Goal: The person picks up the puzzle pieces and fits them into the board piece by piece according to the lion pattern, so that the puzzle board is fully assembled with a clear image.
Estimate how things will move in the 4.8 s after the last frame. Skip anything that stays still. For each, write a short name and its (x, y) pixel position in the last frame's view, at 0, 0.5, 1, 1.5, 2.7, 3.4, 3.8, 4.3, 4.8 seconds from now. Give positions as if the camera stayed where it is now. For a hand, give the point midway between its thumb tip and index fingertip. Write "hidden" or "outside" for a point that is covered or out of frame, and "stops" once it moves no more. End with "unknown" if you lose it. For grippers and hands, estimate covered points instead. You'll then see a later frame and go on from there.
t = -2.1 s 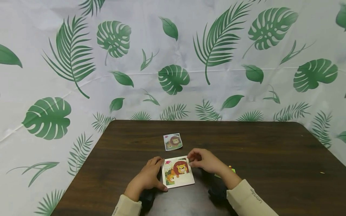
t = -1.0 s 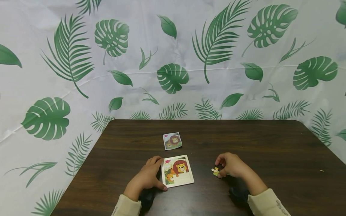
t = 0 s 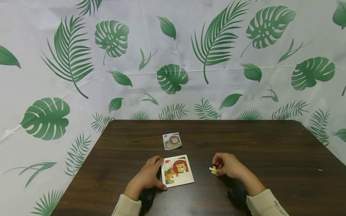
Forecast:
yellow and green puzzle piece: (214, 170) (214, 170) (211, 169) (200, 169) (179, 176) stops
right hand: (216, 170) (215, 170) (212, 168) (202, 167) (179, 173) stops

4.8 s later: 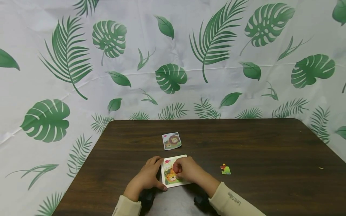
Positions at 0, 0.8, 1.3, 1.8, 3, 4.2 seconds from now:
right hand: (179, 175) (179, 172) (202, 159) (221, 156) (226, 169) (225, 166)

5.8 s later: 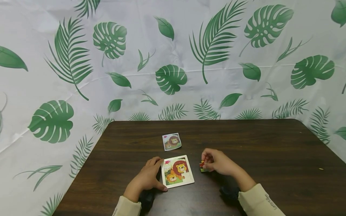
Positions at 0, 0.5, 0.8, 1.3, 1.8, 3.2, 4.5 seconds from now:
red and green puzzle piece: (204, 167) (196, 169) (192, 171) (188, 172) (186, 174) stops
right hand: (204, 164) (196, 166) (192, 168) (188, 168) (186, 170) (187, 172) (187, 173)

